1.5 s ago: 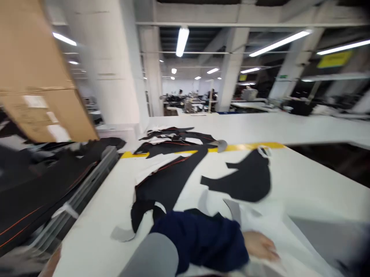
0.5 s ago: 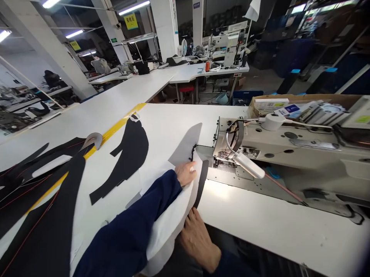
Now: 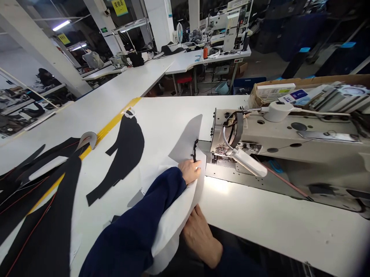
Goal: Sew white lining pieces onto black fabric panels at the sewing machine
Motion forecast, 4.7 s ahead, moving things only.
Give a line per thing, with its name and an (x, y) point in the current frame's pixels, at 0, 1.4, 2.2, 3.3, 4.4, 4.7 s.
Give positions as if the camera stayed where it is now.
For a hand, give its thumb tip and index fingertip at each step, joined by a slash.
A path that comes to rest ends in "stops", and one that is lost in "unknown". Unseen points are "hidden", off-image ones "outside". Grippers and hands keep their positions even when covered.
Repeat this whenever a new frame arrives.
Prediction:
white lining piece with grey trim: (182, 192) (186, 189) (188, 170) (188, 159) (189, 150) (190, 146)
black curved fabric panel: (188, 218) (200, 214) hidden (201, 202) (208, 181) (209, 178)
left hand: (199, 168)/(201, 162) (200, 199)/(205, 183) (208, 174)/(210, 165) (205, 185)/(209, 182) (208, 176)/(210, 172) (212, 169)/(212, 165)
right hand: (181, 221)/(176, 217) (176, 240)/(171, 230) (186, 230)/(178, 215) (171, 234)/(180, 211) (185, 209)/(187, 196) (188, 203)/(191, 190)

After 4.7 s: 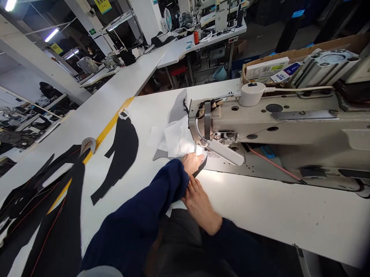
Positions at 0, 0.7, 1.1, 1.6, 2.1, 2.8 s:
black curved fabric panel: (201, 169) (197, 171) (197, 167) (186, 185) (187, 185) (189, 181)
left hand: (202, 160)/(203, 157) (192, 168)/(201, 163) (196, 164)/(202, 155) (194, 168)/(200, 163) (202, 159)/(199, 158) (202, 153)/(199, 160)
right hand: (181, 195)/(184, 183) (177, 196)/(181, 181) (184, 190)/(189, 176) (189, 186)/(192, 173) stops

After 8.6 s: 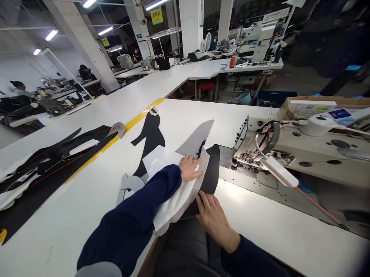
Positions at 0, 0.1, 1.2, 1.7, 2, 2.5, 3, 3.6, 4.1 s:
white lining piece with grey trim and loop: (179, 189) (181, 188) (201, 207) (205, 208) (206, 206) (204, 183) (206, 171) (208, 158) (209, 159)
left hand: (201, 171)/(201, 159) (201, 170)/(203, 161) (224, 179)/(225, 171) (231, 179)/(231, 171) (229, 187)/(230, 177) (220, 211)/(226, 200) (225, 194)/(230, 188) (230, 179)/(230, 178) (217, 190)/(227, 184)

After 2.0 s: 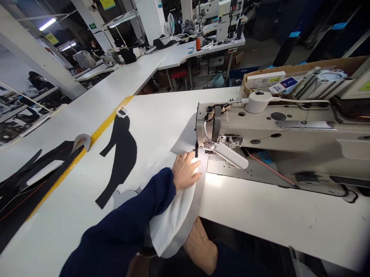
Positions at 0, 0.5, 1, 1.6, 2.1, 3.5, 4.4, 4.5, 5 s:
white lining piece with grey trim and loop: (179, 200) (176, 177) (177, 164) (178, 151) (179, 151) (182, 141) (177, 136) (176, 136) (175, 140)
black curved fabric panel: hidden hidden hidden hidden hidden (201, 168) (188, 185) stops
left hand: (199, 176)/(200, 165) (194, 201)/(200, 188) (198, 182)/(203, 174) (200, 167)/(203, 165) (191, 180)/(200, 172) (199, 165)/(202, 164) (196, 162)/(202, 161) (194, 163)/(202, 162) (200, 162)/(204, 160)

